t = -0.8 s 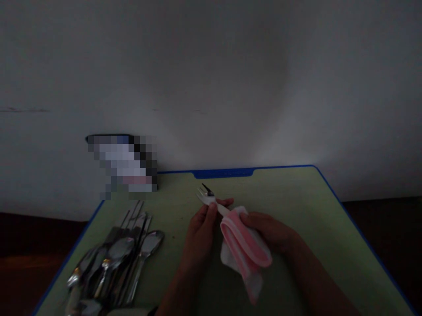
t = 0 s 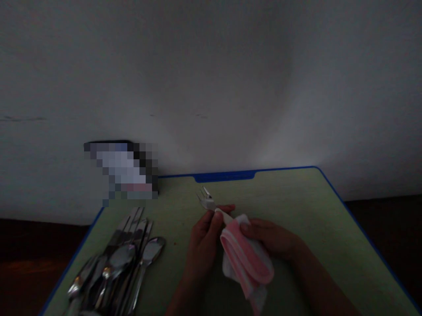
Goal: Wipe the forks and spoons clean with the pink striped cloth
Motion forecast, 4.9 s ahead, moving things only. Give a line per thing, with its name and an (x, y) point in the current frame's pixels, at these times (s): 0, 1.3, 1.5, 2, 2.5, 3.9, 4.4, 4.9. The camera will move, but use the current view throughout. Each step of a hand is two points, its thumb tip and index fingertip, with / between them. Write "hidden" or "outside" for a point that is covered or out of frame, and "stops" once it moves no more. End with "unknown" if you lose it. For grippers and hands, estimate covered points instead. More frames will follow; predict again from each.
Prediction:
small fork with white handle: (220, 213) (224, 219) (221, 218) (223, 210) (212, 209) (239, 217) (238, 215) (239, 225)
pink and white striped cloth: (246, 257) (244, 256) (242, 255) (242, 246) (241, 232) (245, 201) (241, 201) (237, 202)
left hand: (222, 214)/(230, 211) (226, 218)/(234, 220) (223, 217)/(231, 218) (231, 217)/(239, 217) (213, 207)/(224, 210) (240, 228)/(238, 246) (239, 225)/(240, 246) (243, 229)/(244, 247)
right hand: (242, 228)/(235, 237) (246, 239)/(234, 244) (243, 236)/(233, 243) (240, 220)/(229, 227) (245, 205)/(228, 210) (245, 226)/(250, 197) unknown

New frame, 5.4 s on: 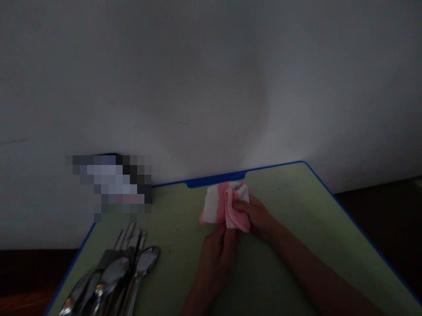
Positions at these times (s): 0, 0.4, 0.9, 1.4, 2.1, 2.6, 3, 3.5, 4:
small fork with white handle: (231, 230) (228, 234) (233, 225) (233, 214) (234, 215) (239, 211) (241, 211) (242, 211) (240, 214)
pink and white striped cloth: (226, 205) (227, 205) (228, 202) (230, 197) (235, 192) stops
left hand: (234, 226)/(238, 243) (240, 229)/(243, 225) (240, 229)/(244, 233) (233, 226)/(237, 240) (230, 226)/(229, 217) (231, 233)/(230, 231) (241, 243)/(237, 239) (241, 241)/(244, 239) (237, 239)/(232, 235)
right hand: (233, 204)/(231, 201) (232, 203)/(229, 200) (238, 189)/(230, 197) (249, 181)/(235, 186) (239, 191)/(239, 187) (240, 188)/(235, 191) stops

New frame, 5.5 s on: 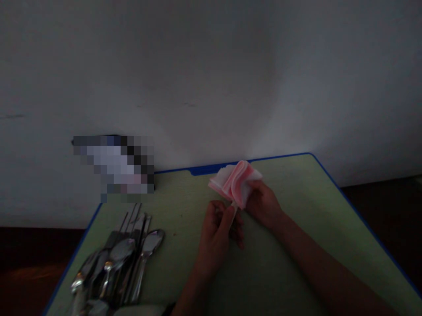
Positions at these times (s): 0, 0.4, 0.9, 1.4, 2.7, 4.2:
small fork with white handle: (234, 205) (231, 210) (230, 216) (233, 225) (228, 217) (230, 219)
left hand: (234, 208)/(228, 214) (228, 206)/(227, 207) (232, 205)/(231, 204) (236, 209)/(236, 207) (225, 203)/(223, 207) (228, 205)/(230, 214)
right hand: (246, 183)/(240, 179) (246, 181)/(240, 179) (247, 177)/(237, 178) (247, 178)/(238, 181) (241, 186)/(234, 179) (237, 196)/(235, 184)

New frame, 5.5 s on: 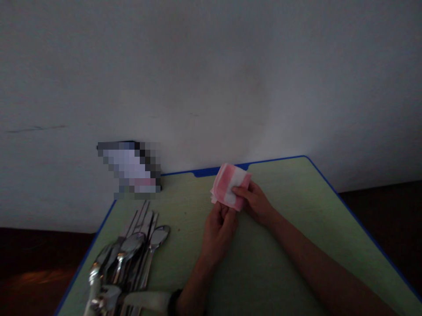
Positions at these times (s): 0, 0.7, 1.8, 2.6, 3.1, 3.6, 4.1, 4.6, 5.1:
small fork with white handle: hidden hidden (228, 217) (229, 223) (234, 223) stops
pink and white striped cloth: (231, 186) (231, 182) (234, 190) (231, 189) (232, 194) stops
left hand: (236, 208)/(233, 213) (240, 205)/(234, 215) (231, 220)/(223, 224) (239, 231)/(237, 231) (241, 234)/(241, 213) (243, 237)/(239, 215) stops
right hand: (233, 190)/(232, 185) (234, 187)/(232, 185) (243, 201)/(237, 200) (245, 184)/(239, 187) (239, 198)/(236, 197) (236, 209)/(233, 201) stops

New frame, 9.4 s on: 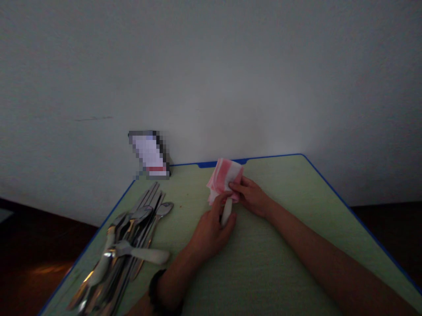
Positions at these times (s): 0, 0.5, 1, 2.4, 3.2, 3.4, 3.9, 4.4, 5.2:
small fork with white handle: (229, 202) (229, 202) (230, 202) (228, 201) (226, 207) (227, 206) (231, 210) (233, 201) (232, 212)
pink and white striped cloth: (226, 180) (226, 180) (226, 180) (227, 178) (226, 181) (227, 179) (226, 182) (234, 181) (225, 185)
left hand: (235, 215)/(232, 194) (235, 215)/(233, 195) (235, 216)/(232, 195) (234, 215)/(233, 195) (234, 209)/(236, 210) (236, 209)/(238, 212) (240, 218)/(243, 219) (238, 216)/(243, 213) (240, 218)/(244, 220)
right hand: (230, 186)/(227, 181) (230, 186)/(228, 182) (232, 190)/(231, 184) (233, 179)/(230, 185) (232, 191)/(231, 183) (235, 181)/(232, 181) (232, 176)/(227, 186) (242, 170)/(231, 177) (232, 178)/(228, 182)

